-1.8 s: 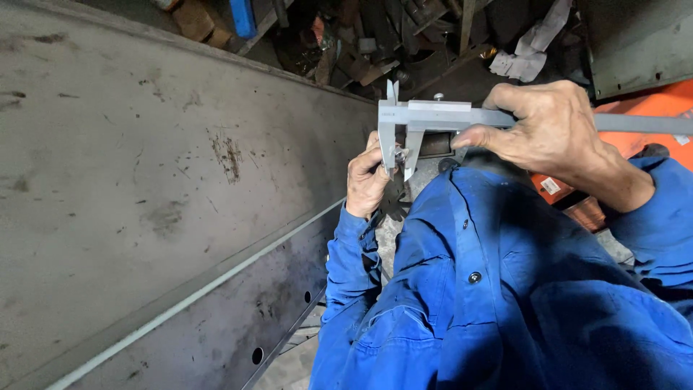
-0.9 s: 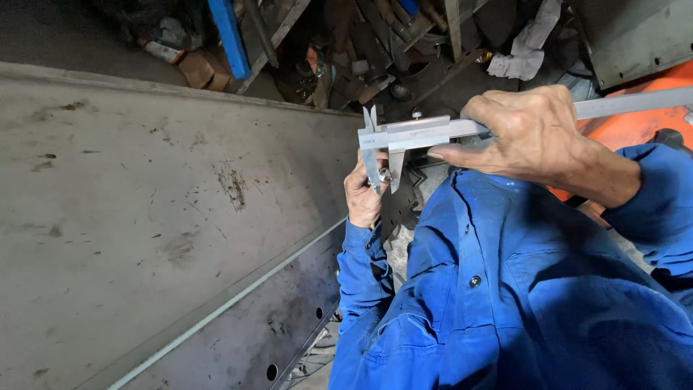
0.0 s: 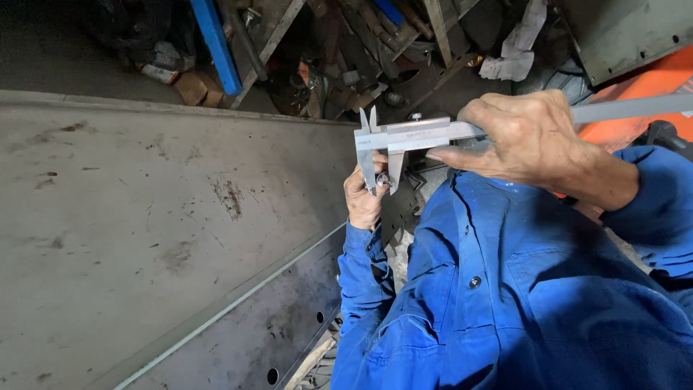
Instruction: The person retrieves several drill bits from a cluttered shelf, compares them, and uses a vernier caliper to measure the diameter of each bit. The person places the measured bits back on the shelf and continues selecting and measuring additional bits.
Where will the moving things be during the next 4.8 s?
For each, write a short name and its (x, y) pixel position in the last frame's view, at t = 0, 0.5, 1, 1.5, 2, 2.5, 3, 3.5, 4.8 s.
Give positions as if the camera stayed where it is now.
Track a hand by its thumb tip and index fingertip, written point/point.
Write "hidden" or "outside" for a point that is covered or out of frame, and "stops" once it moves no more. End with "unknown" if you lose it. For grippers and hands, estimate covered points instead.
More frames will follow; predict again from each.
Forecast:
steel vernier caliper: (455, 130) (447, 134) (439, 132) (440, 127) stops
shiny silver drill bit: (382, 180) (379, 180) (375, 180) (377, 172) (383, 168) (382, 166) (380, 168) stops
right hand: (441, 157)/(468, 120) (433, 167)/(472, 128) (426, 165)/(466, 126) (425, 154)/(463, 122) (440, 154)/(476, 122) (432, 148)/(465, 119) (429, 152)/(466, 121) stops

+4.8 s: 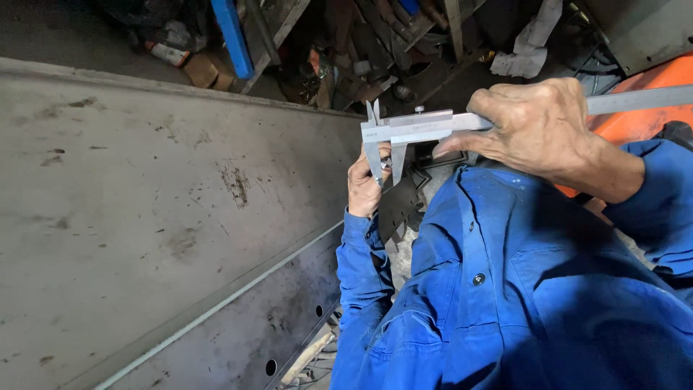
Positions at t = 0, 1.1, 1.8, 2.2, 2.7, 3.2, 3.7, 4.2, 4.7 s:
steel vernier caliper: (459, 122) (457, 117) (454, 114) (453, 115) (453, 117) (450, 119) (445, 120) stops
left hand: (391, 169)/(390, 157) (392, 167)/(390, 157) (390, 167)/(391, 155) (390, 164)/(390, 154) (390, 168)/(390, 162) (388, 171)/(385, 171) (384, 170)/(383, 160) (381, 169)/(380, 158) (381, 171)/(381, 167)
right hand: (444, 152)/(488, 119) (440, 146)/(486, 114) (438, 141)/(482, 111) (437, 138)/(479, 112) (439, 142)/(475, 111) (435, 145)/(462, 110) (430, 148)/(467, 114) stops

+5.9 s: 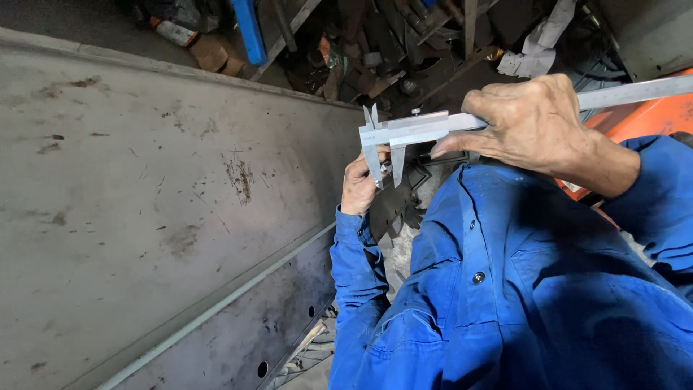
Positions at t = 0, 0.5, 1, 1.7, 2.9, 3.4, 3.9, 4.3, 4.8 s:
steel vernier caliper: (455, 122) (502, 79) (542, 95) (504, 111) (501, 106) (502, 103) (509, 98) (539, 71) (531, 78)
shiny silver drill bit: (386, 169) (412, 165) (430, 106) (449, 103) (445, 103) (443, 104) (443, 108) (453, 105) (449, 102)
thin bent copper rod: hidden hidden hidden (416, 87) (414, 89) (427, 110) (419, 108) (408, 109) (404, 113)
left hand: (387, 169)/(388, 159) (406, 178)/(411, 169) (426, 110)/(439, 103) (434, 103)/(449, 88) (424, 105)/(442, 73) (456, 123)/(445, 73) (439, 110)/(448, 92) (421, 102)/(439, 90) (419, 103)/(436, 103)
right hand: (440, 157)/(479, 117) (499, 106)/(516, 94) (523, 129)/(528, 147) (493, 141)/(493, 144) (491, 144)/(491, 135) (489, 147)/(495, 140) (498, 132)/(497, 133) (521, 108)/(524, 122) (509, 117)/(506, 111)

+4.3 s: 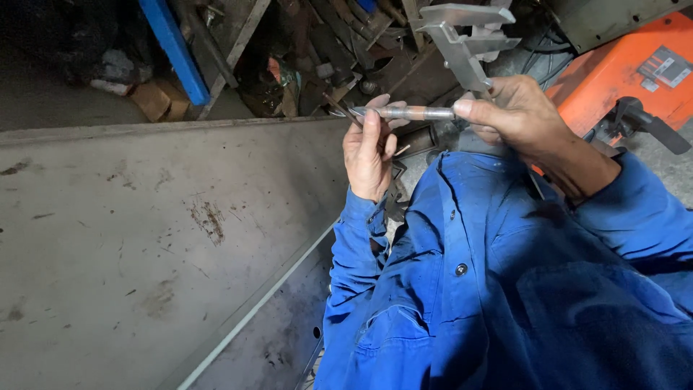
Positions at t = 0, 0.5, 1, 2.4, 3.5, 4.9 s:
steel vernier caliper: (471, 71) (465, 79) (466, 72) outside outside outside
shiny silver drill bit: (398, 113) (395, 110) (397, 113) (290, 99) hidden hidden
thin bent copper rod: (357, 121) (354, 126) (359, 133) (276, 175) hidden hidden
left hand: (368, 114)/(384, 98) (367, 114)/(384, 111) (375, 116)/(385, 119) (275, 166)/(278, 158) outside (264, 87)/(299, 49)
right hand: (461, 108)/(467, 121) (452, 118)/(449, 112) (455, 106)/(451, 105) outside/(526, 17) outside (530, 8)/(506, 48)

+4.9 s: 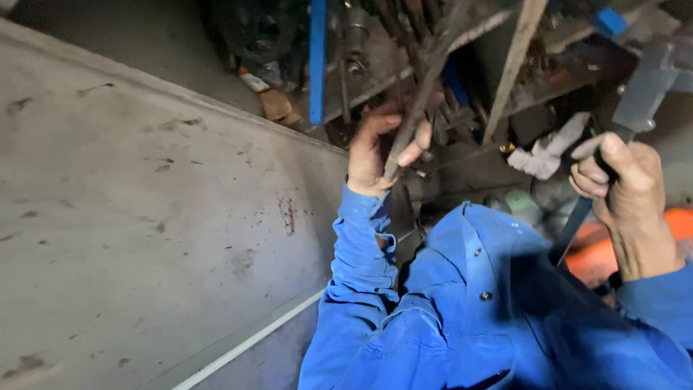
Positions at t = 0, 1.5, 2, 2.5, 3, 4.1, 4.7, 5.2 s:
steel vernier caliper: (626, 125) (572, 194) (563, 184) (554, 177) (551, 171) (556, 167) (597, 151) (659, 154)
long dark drill bit: (423, 95) (474, 182) (464, 175) (449, 170) (444, 165) (443, 160) (471, 170) (375, 56)
left hand: (390, 115)/(427, 99) (472, 193)/(465, 174) (457, 178)/(449, 165) (449, 174)/(440, 162) (446, 172)/(440, 160) (447, 172)/(443, 158) (471, 184)/(463, 170) (379, 71)/(379, 65)
right hand: (610, 141)/(579, 162) (551, 213)/(588, 180) (533, 205)/(572, 184) (523, 194)/(569, 180) (520, 188)/(569, 173) (526, 185)/(572, 159) (579, 170)/(628, 152) (643, 189)/(637, 197)

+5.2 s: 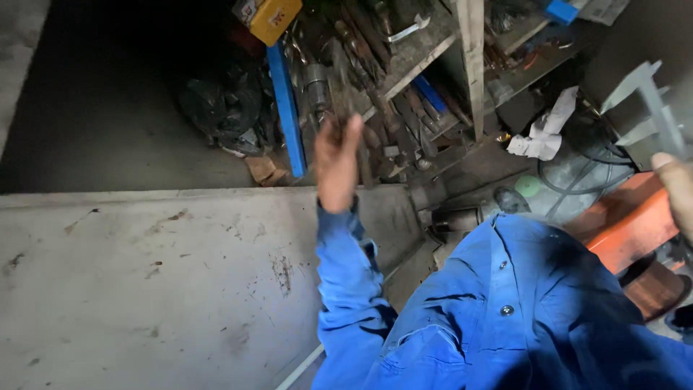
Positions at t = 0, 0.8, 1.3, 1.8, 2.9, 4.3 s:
steel vernier caliper: (666, 130) (613, 116) (616, 116) (593, 122) (593, 126) (579, 144)
thin bent copper rod: hidden (337, 54) hidden hidden hidden (287, 131)
dark steel drill bit: hidden hidden hidden hidden (304, 97) (301, 115)
left hand: (357, 122)/(356, 114) (350, 75)/(333, 69) (290, 54)/(280, 48) (280, 6)/(276, 16) (307, 103)/(292, 103) (305, 135)/(306, 140)
right hand: (659, 169)/(655, 177) (610, 137)/(624, 128) (612, 137)/(622, 124) (594, 146)/(606, 136) (590, 144)/(603, 131) (580, 160)/(596, 150)

